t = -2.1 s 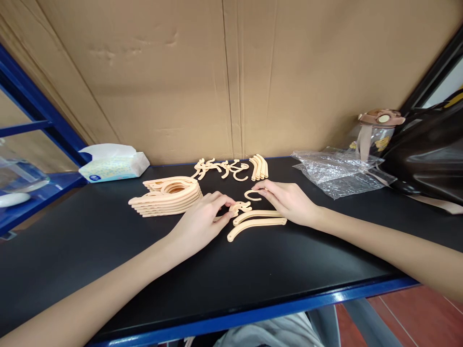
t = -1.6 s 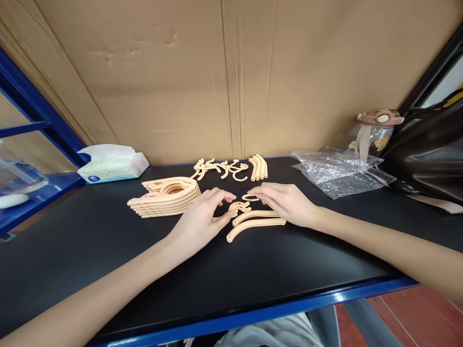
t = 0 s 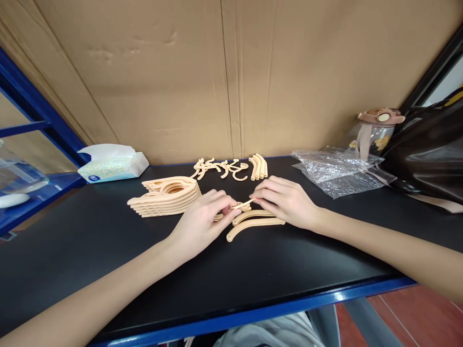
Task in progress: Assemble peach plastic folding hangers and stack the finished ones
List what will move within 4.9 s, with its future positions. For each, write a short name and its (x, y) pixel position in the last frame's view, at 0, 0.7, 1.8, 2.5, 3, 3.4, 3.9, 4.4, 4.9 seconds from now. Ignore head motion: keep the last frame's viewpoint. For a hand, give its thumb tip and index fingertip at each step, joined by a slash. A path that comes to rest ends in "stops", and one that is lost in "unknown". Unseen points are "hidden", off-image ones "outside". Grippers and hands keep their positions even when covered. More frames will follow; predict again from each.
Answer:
peach plastic hanger hook: (245, 203) (250, 188) (248, 193) (248, 198) stops
curved peach plastic hanger arm: (255, 222) (256, 222) (265, 237) (272, 245) (266, 255) (248, 267) (229, 268) (223, 266) (220, 265)
left hand: (240, 211)/(236, 217) (243, 225)/(224, 222) (237, 231)/(231, 230) (239, 226)/(235, 227) (243, 215)/(238, 220) (245, 217)/(242, 222) (244, 216)/(244, 222) (244, 219)/(246, 225) (243, 222)/(247, 226)

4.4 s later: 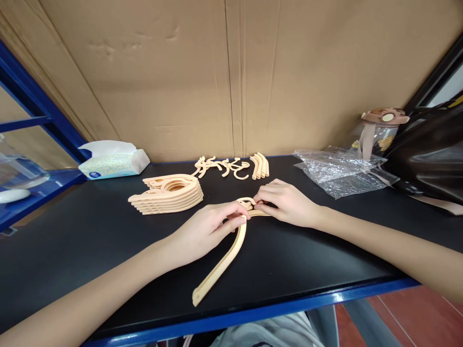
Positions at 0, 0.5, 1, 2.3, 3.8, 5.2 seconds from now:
peach plastic hanger hook: (250, 200) (250, 199) (250, 200) (250, 194) (264, 186) (265, 188)
curved peach plastic hanger arm: (224, 264) (220, 264) (218, 265) (227, 230) (221, 215) (220, 215)
left hand: (246, 218)/(247, 224) (245, 220)/(248, 224) (244, 224)/(249, 227) (238, 212)/(244, 212) (245, 223)/(246, 219) (244, 224)/(245, 219)

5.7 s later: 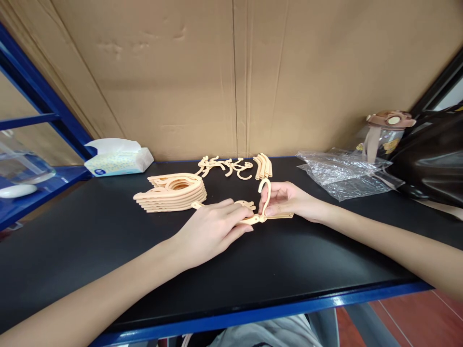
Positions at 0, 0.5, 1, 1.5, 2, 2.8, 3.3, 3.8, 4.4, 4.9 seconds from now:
left hand: (251, 226)/(250, 222) (252, 228)/(256, 223) (251, 226)/(252, 222) (251, 228)/(253, 224) (249, 229)/(267, 221) (242, 228)/(262, 228) (243, 229)/(259, 230) (240, 228)/(257, 229) (244, 228)/(252, 231) (247, 227)/(253, 229)
right hand: (266, 216)/(266, 205) (266, 218)/(265, 207) (265, 217)/(266, 208) (265, 215)/(265, 212) (266, 218)/(266, 212) (263, 208)/(263, 209) stops

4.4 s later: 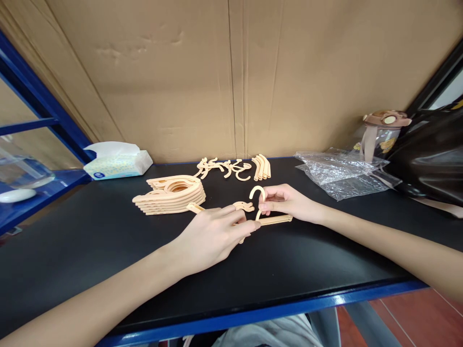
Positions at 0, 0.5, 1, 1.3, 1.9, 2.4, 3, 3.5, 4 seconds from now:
curved peach plastic hanger arm: (221, 221) (220, 220) (220, 221) (220, 220) (216, 215) (213, 215) (210, 214) (216, 226) (231, 230)
left hand: (243, 229)/(251, 232) (246, 228)/(252, 230) (245, 225)/(254, 222) (244, 224)/(251, 220) (241, 219)/(247, 213) (244, 217)/(241, 217) (241, 215)/(239, 216) (247, 223)/(245, 222) (245, 219)/(245, 216)
right hand: (260, 210)/(265, 211) (260, 209)/(265, 210) (261, 207)/(266, 210) (261, 206)/(266, 209) (260, 209)/(266, 211) (258, 212)/(262, 213) (258, 214)/(261, 217) (257, 209)/(261, 212) (262, 198)/(269, 208)

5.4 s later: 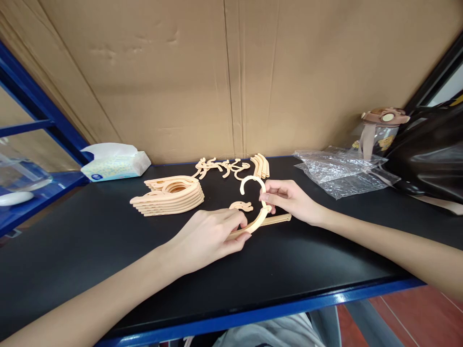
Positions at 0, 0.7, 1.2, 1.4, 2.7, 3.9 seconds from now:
peach plastic hanger hook: (262, 185) (269, 177) (266, 181) (267, 180) (269, 175) (268, 175)
curved peach plastic hanger arm: (236, 234) (231, 226) (240, 230) (240, 230) (235, 228) (234, 228)
left hand: (244, 233)/(240, 234) (242, 223)/(237, 226) (240, 224)/(241, 224) (240, 224)/(241, 223) (242, 231)/(243, 226) (243, 231)/(241, 227)
right hand: (260, 199)/(266, 204) (263, 191)/(267, 198) (261, 196)/(266, 201) (260, 197)/(267, 202) (266, 184)/(270, 190) (265, 185)/(268, 191)

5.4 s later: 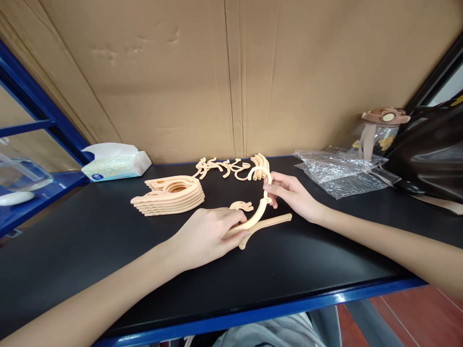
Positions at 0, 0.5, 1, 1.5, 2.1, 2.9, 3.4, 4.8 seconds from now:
peach plastic hanger hook: (268, 175) (267, 176) (264, 181) (264, 182) (258, 193) (257, 192) (261, 184) (262, 176)
curved peach plastic hanger arm: (234, 229) (234, 230) (235, 230) (235, 231) (237, 228) (234, 221) (237, 218) (238, 205)
left hand: (245, 232)/(239, 232) (245, 233)/(238, 236) (245, 233)/(241, 237) (246, 234)/(240, 238) (246, 232)/(243, 236) (245, 224)/(242, 220) (244, 219)/(238, 221) (240, 212)/(228, 225)
right hand: (265, 186)/(267, 191) (263, 188)/(267, 192) (262, 191)/(267, 196) (261, 192)/(266, 197) (259, 204)/(264, 208) (259, 202)/(262, 205) (261, 195)/(263, 198) (271, 176)/(251, 180)

